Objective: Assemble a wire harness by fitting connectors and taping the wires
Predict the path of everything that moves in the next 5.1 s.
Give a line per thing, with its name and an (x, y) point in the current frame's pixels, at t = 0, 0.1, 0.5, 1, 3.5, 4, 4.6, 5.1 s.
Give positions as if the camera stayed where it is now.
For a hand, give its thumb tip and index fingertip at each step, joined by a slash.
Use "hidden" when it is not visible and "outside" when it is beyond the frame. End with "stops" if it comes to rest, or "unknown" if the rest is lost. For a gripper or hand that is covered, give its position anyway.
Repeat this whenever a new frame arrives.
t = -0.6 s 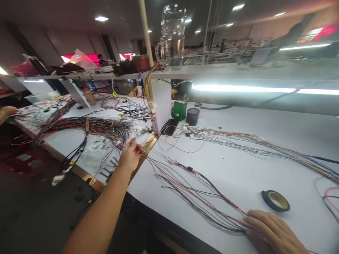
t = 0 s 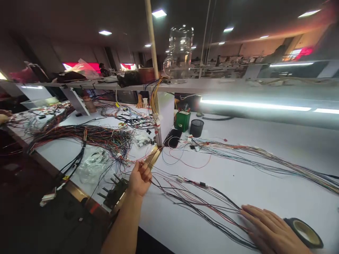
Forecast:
red and black wire harness: (204, 205) (203, 201) (186, 195) (182, 191) (221, 216) (219, 216) (198, 212) (202, 198)
white connector with yellow wire: hidden hidden hidden hidden hidden hidden (168, 157) (158, 167)
left hand: (140, 160)/(143, 163) (139, 160)/(142, 163) (138, 159)/(145, 162) (144, 160)/(143, 169) (152, 162)/(155, 165) (148, 160)/(149, 161) (152, 163)/(156, 161) (153, 166)/(158, 163)
right hand: (251, 234)/(240, 214) (244, 229)/(235, 210) (184, 164)/(177, 159) (156, 118)/(154, 115) unknown

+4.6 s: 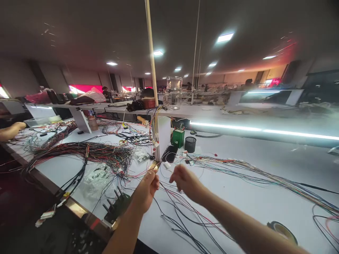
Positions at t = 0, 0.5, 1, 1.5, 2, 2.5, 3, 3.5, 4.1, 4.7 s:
red and black wire harness: (193, 215) (196, 203) (193, 198) (189, 196) (190, 195) stops
white connector with yellow wire: (167, 166) (158, 177) (152, 177) (156, 176) (158, 178) (156, 177) (157, 178) (157, 176) (156, 177) (157, 179)
left hand: (154, 173)/(157, 172) (155, 177)/(158, 174) (152, 176)/(150, 170) (154, 175)/(155, 174) (159, 178)/(160, 177) (155, 177)/(154, 173) (157, 178)/(156, 175) (157, 177)/(157, 174) (156, 177)/(156, 174) (158, 178)/(156, 180)
right hand: (177, 176)/(178, 174) (163, 184)/(165, 185) (161, 175)/(158, 175) (164, 178)/(162, 178) (163, 178)/(161, 182) (163, 179)/(164, 185) (163, 180)/(163, 185) (164, 178)/(163, 180) (164, 179)/(163, 183) (165, 181)/(165, 183)

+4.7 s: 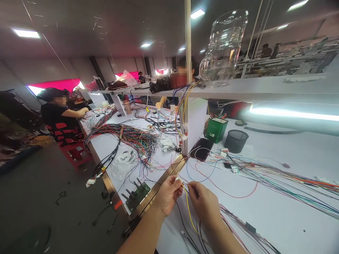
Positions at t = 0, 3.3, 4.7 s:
black tape roll: hidden outside (224, 237)
white connector with yellow wire: (179, 181) hidden (192, 227)

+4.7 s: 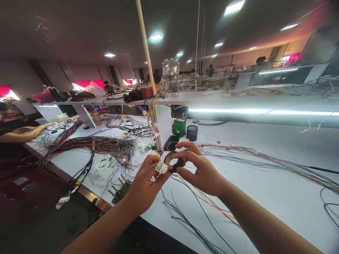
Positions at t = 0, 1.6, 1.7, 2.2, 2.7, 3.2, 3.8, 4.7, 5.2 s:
black tape roll: (174, 162) (169, 174) (172, 172) (185, 171) (178, 181) (185, 182) (186, 185) (195, 183) (201, 172)
red and black wire harness: (204, 201) hidden (217, 204) (210, 215) (222, 212) (217, 212) (226, 206) (197, 196) (231, 222)
white connector with yellow wire: (162, 168) hidden (154, 145) (163, 142) (159, 138) (164, 137) (158, 135) (145, 146) (162, 133)
right hand: (180, 169)/(173, 161) (177, 176)/(168, 162) (180, 172)/(172, 162) (183, 175)/(184, 176) (186, 180)/(175, 169) (194, 179)/(188, 168) (191, 179)/(183, 172) (197, 181)/(192, 173) (199, 175)/(196, 174)

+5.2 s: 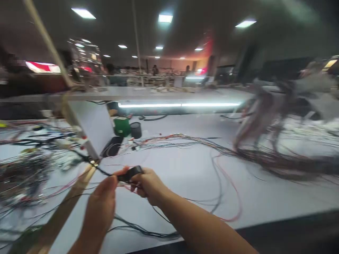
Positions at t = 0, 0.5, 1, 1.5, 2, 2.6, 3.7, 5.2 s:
black tape roll: (133, 174) (118, 188) (143, 178) (127, 194) (143, 176) (129, 206) (141, 204) (137, 201)
red and black wire harness: (156, 210) (152, 228) (125, 203) (146, 207) (145, 202) (148, 210) (155, 205) (164, 206)
white connector with yellow wire: (66, 145) (88, 125) (27, 168) (62, 140) (47, 172) (17, 165) hidden (62, 180)
left hand: (114, 176)/(121, 171) (117, 168)/(118, 166) (106, 180)/(116, 176) (118, 179)/(128, 177) (112, 176)/(123, 174) (110, 175)/(118, 172) (122, 176)/(126, 165) (131, 179)/(135, 175)
right hand: (129, 178)/(128, 178) (127, 193)/(110, 183) (138, 181)/(138, 174) (136, 185)/(134, 191) (142, 179)/(139, 176) (133, 202)/(130, 202) (147, 191)/(144, 182) (146, 194)/(136, 185)

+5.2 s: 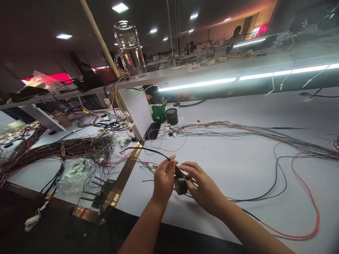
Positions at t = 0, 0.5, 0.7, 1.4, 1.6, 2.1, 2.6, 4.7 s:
black tape roll: (181, 184) (190, 174) (190, 172) (194, 180) (199, 173) (191, 182) (192, 181) hidden
red and black wire harness: (212, 198) (209, 195) (205, 190) (213, 193) (212, 193) (222, 197) (218, 198) (173, 171)
white connector with yellow wire: (121, 153) (135, 161) (137, 159) (133, 166) (136, 167) (133, 172) (147, 170) (109, 206)
left hand: (173, 162)/(176, 159) (170, 165)/(177, 163) (182, 173)/(190, 167) (180, 162)/(186, 166) (182, 163)/(189, 164) (183, 156)/(185, 154) (195, 166)/(201, 163) (199, 186)/(198, 181)
right hand: (189, 180)/(178, 169) (189, 180)/(188, 179) (185, 176)/(185, 176) (200, 179)/(190, 171) (201, 181)/(193, 172) (201, 181)/(189, 180) (190, 180)/(187, 178) unknown

